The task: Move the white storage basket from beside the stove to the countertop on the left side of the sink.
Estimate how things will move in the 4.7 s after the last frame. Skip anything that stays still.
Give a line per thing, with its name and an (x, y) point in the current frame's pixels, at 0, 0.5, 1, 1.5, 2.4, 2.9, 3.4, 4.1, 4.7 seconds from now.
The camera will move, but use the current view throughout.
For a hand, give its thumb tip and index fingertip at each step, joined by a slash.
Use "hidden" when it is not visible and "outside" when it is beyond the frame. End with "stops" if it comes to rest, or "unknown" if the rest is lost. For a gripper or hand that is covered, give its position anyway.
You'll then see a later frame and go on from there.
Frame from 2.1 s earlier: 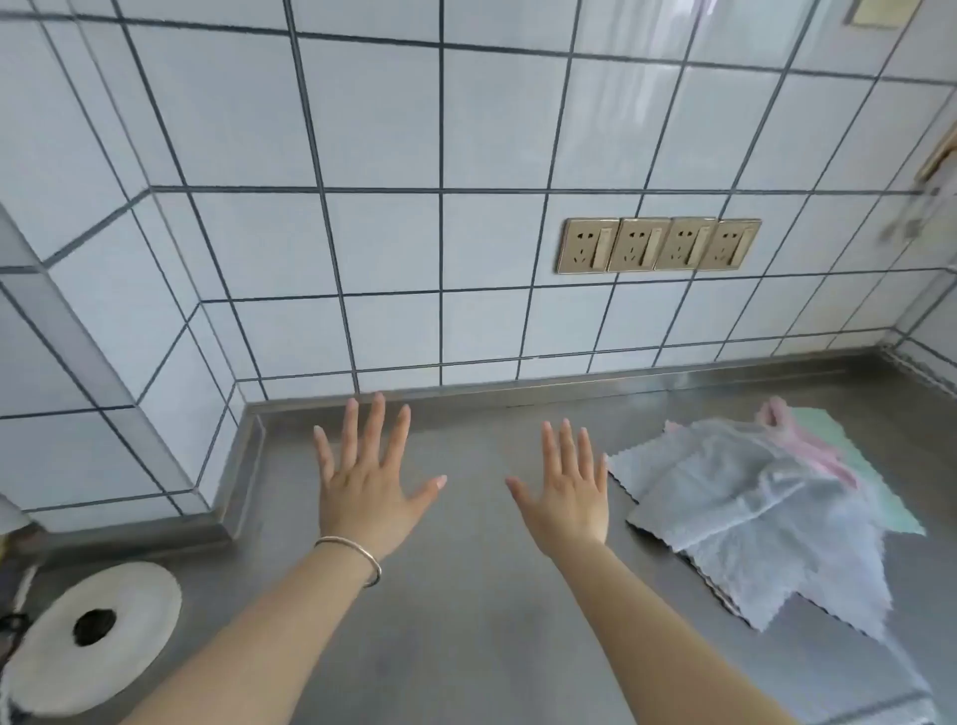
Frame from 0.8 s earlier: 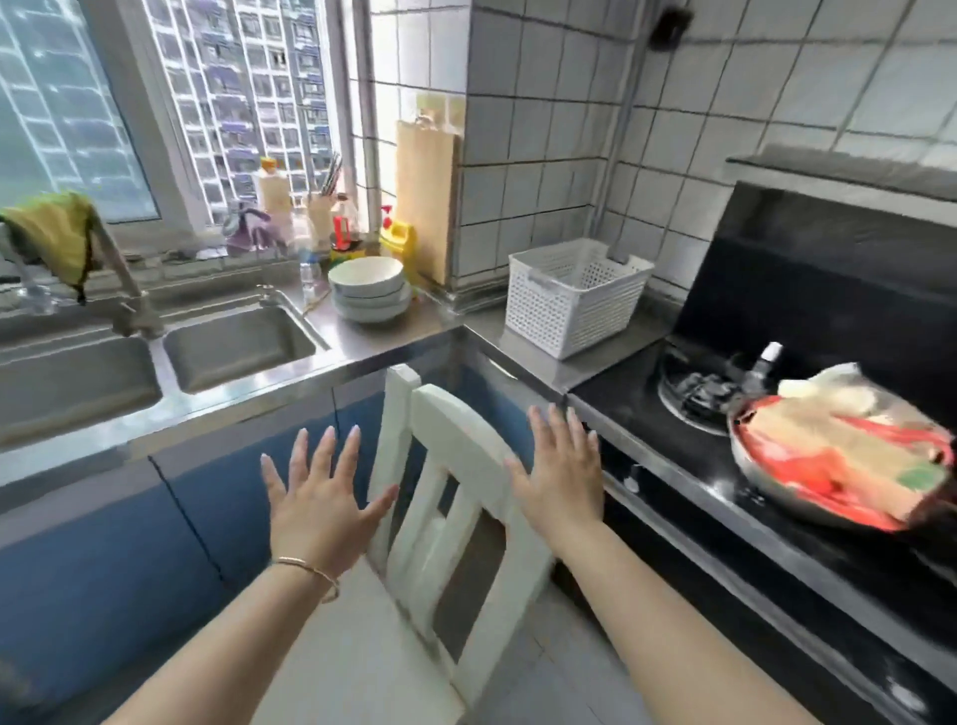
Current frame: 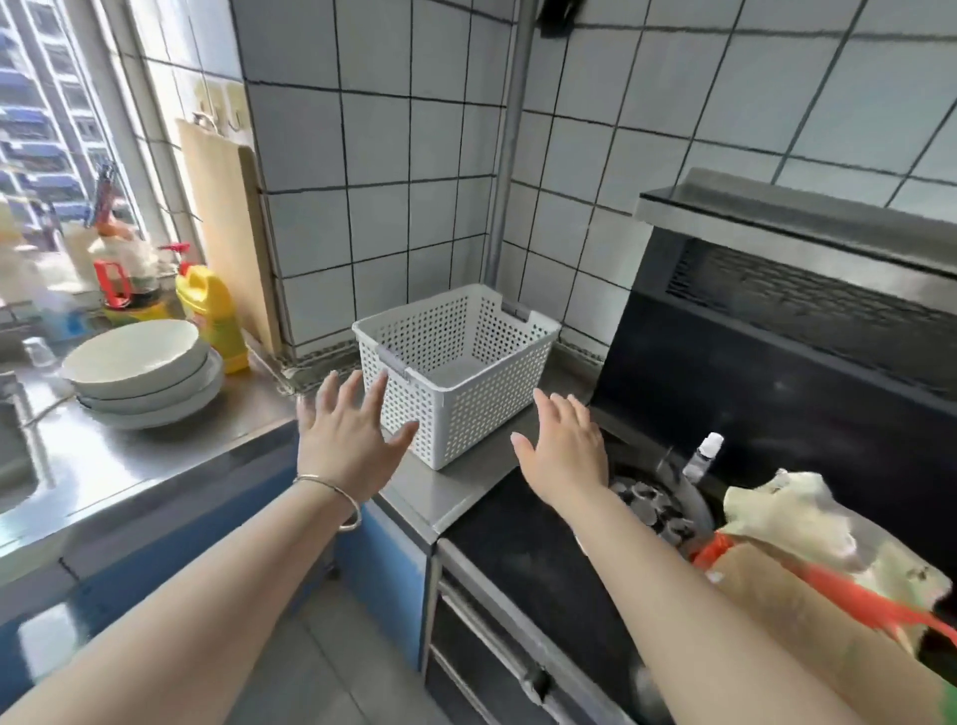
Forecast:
white perforated storage basket: (456, 371) (456, 371) (455, 369) (403, 344) hidden hidden hidden hidden hidden
left hand: (416, 413)/(382, 359) (441, 324)/(411, 302) (383, 354)/(360, 354) (287, 326)/(282, 329) unknown
right hand: (516, 426)/(542, 381) (516, 315)/(519, 290) (510, 304)/(511, 305) (468, 256)/(476, 276) unknown

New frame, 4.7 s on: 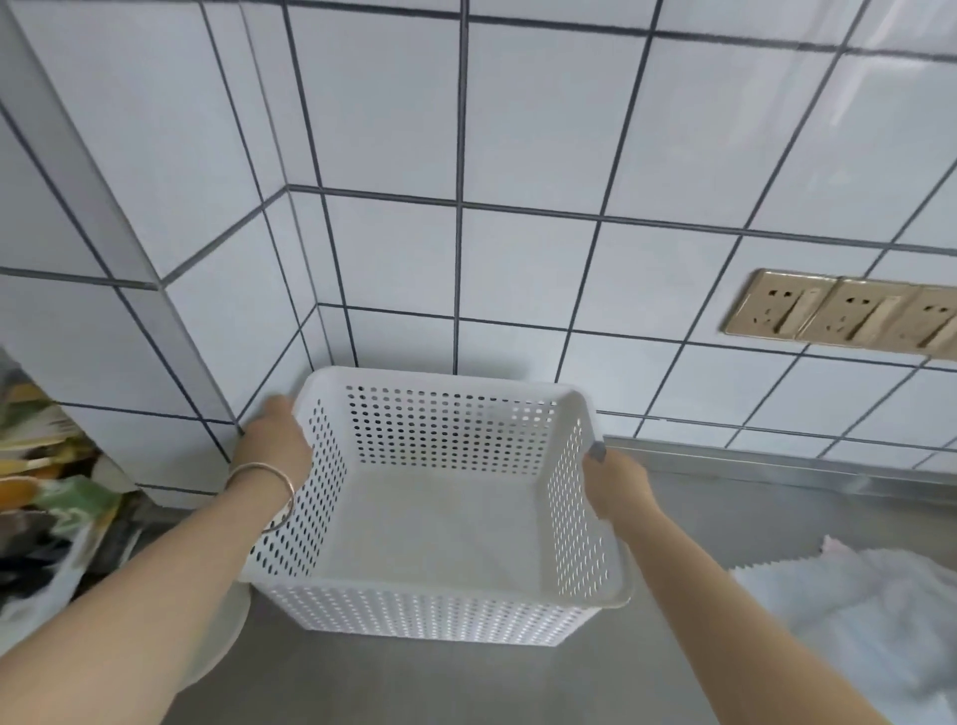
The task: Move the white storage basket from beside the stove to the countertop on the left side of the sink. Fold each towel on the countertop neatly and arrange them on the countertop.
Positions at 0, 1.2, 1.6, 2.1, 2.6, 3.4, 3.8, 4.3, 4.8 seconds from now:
white perforated storage basket: (441, 508) (405, 469) stops
grey and purple towel: (867, 628) (867, 628) (867, 628) (951, 677) outside (752, 594) outside outside outside
left hand: (283, 426)/(284, 416) (725, 495)/(724, 464) outside/(815, 707) (864, 711)/(864, 719) outside (688, 640)/(662, 625) outside outside (567, 703)/(568, 700)
right hand: (608, 462)/(595, 476) (839, 719)/(830, 682) outside outside outside outside outside outside outside

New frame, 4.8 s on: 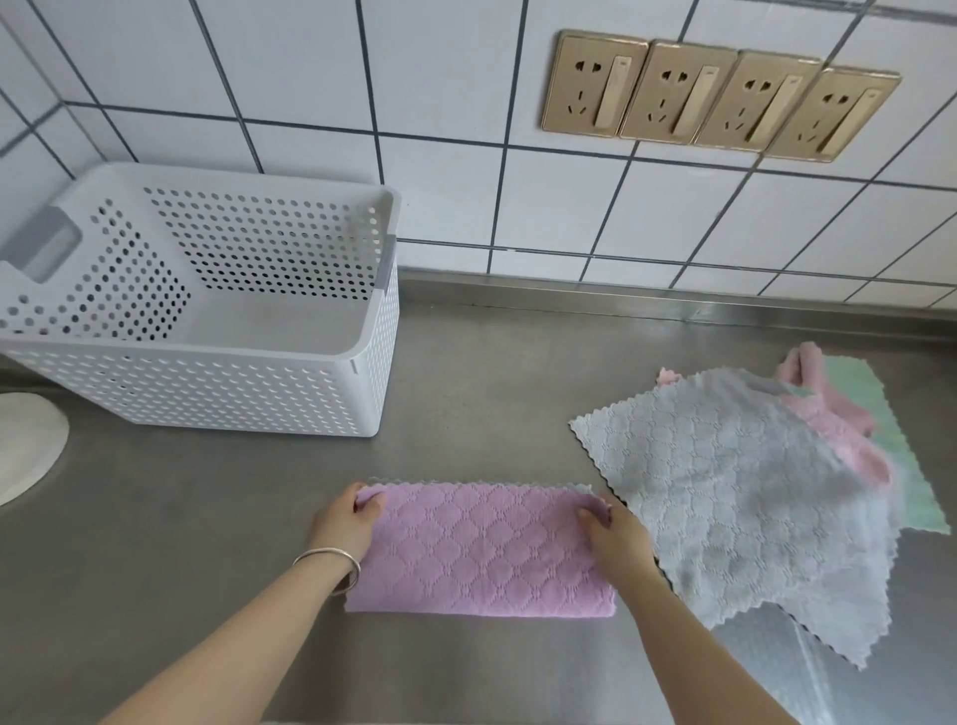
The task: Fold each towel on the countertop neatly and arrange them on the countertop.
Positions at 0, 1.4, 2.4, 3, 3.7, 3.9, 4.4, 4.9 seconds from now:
grey and purple towel: (481, 549) (480, 545) (419, 540) (419, 539) (449, 443) (452, 388) (454, 364) (451, 373)
left hand: (376, 497)/(382, 497) (527, 577)/(523, 507) (385, 520)/(372, 513) (391, 539)/(351, 536) (439, 472)/(425, 431) (445, 417)/(429, 392) (460, 387)/(436, 359) (578, 526)/(599, 480)
right hand: (584, 509)/(584, 517) (590, 575)/(596, 581) (455, 611)/(452, 519) (432, 615)/(441, 559) (450, 485)/(466, 451) (453, 434)/(467, 394) (503, 416)/(500, 393) (670, 509)/(659, 526)

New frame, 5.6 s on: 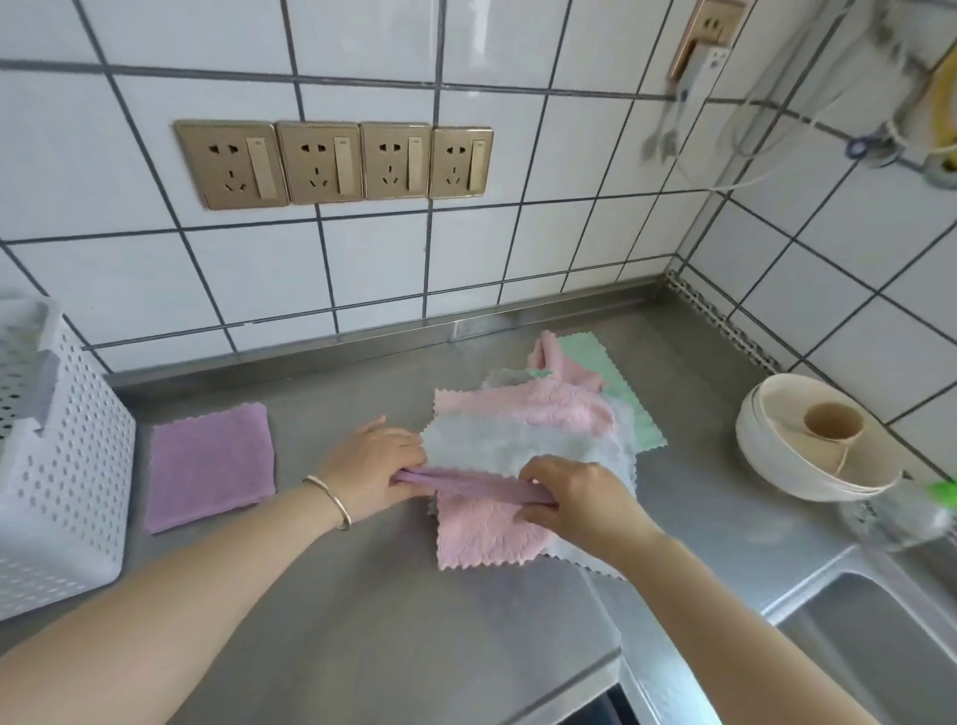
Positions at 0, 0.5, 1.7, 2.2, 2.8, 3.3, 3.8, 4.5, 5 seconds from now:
grey and purple towel: (501, 456) (302, 394) (304, 665) (305, 655) (295, 656) (292, 658) (227, 674) (208, 697) (199, 700)
left hand: (433, 489)/(403, 489) (154, 358)/(93, 370) (127, 721)/(139, 703) (132, 692)/(123, 704) (281, 677)/(264, 629) (330, 679)/(314, 593) (230, 615)/(242, 641) (126, 711)/outside outside/(123, 705)
right hand: (515, 499)/(531, 489) (432, 350)/(468, 368) (382, 582)/(392, 596) (376, 563)/(390, 576) (401, 600)/(424, 580) (412, 630)/(424, 617) (250, 722)/(221, 685) outside/(220, 716) outside/(200, 724)

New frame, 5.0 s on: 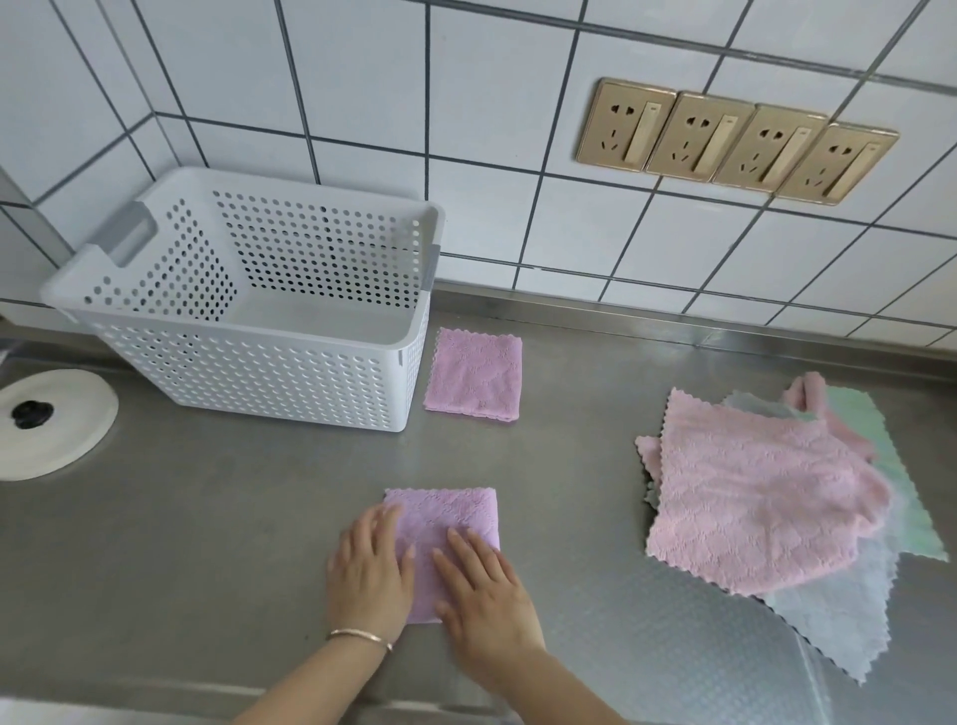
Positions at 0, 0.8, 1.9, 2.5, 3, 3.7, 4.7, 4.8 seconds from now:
grey and purple towel: (441, 550) (557, 477) (576, 381) stops
pink and green towel: (760, 493) (760, 493) (760, 493) (753, 488) (791, 470) (639, 339) (527, 581) (528, 569)
left hand: (410, 553)/(397, 523) (548, 502)/(531, 451) (651, 537)/(661, 509) (664, 562)/(655, 565) (726, 468)/(721, 468) (553, 235)/(549, 235) (407, 598)/(421, 612) (409, 547)/(422, 557)
right hand: (438, 612)/(437, 568) (558, 498)/(575, 452) (669, 552)/(673, 510) (703, 564)/(693, 563) (836, 549)/(803, 538) (829, 317)/(802, 298) (634, 635)/(673, 652) (627, 591)/(637, 610)

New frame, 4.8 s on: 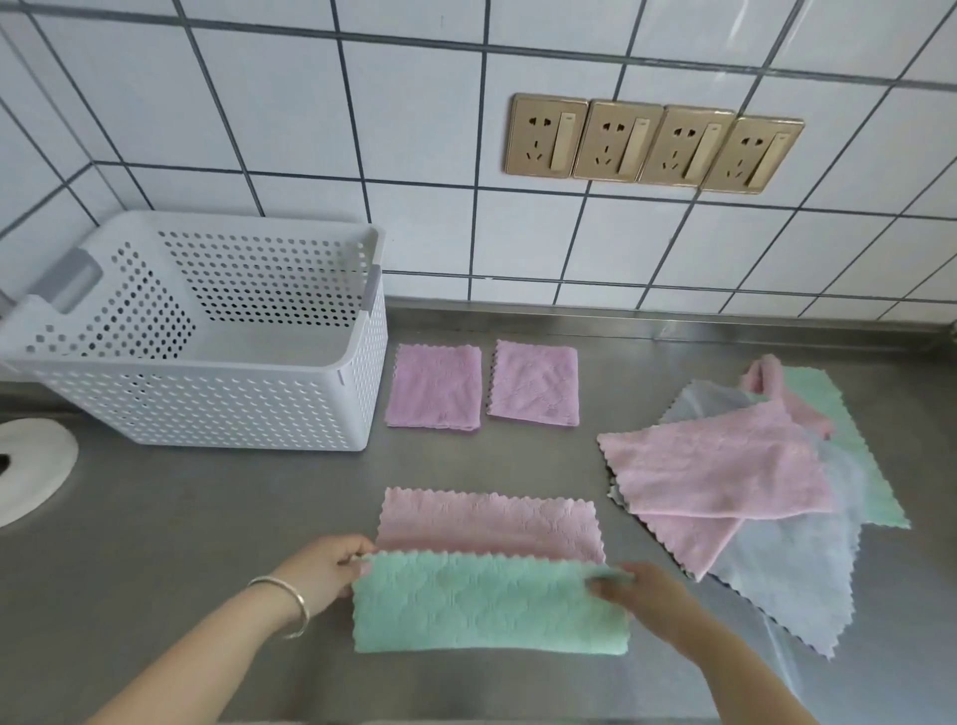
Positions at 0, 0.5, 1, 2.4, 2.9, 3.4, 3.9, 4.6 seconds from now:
pink and green towel: (490, 576) (491, 552) (491, 550) (475, 545) (442, 545) (434, 552) (437, 555) (445, 377)
left hand: (369, 565)/(382, 573) (388, 494)/(388, 496) (387, 492)/(380, 500) (560, 521)/(547, 520) (410, 514)/(412, 536) (391, 527)/(382, 535) (403, 543)/(382, 549) (420, 379)/(415, 350)
right hand: (588, 588)/(597, 606) (585, 513)/(585, 528) (585, 507)/(585, 523) (567, 581)/(571, 572) (446, 648)/(458, 529) (429, 653)/(450, 541) (479, 550)/(491, 550) (480, 384)/(484, 391)

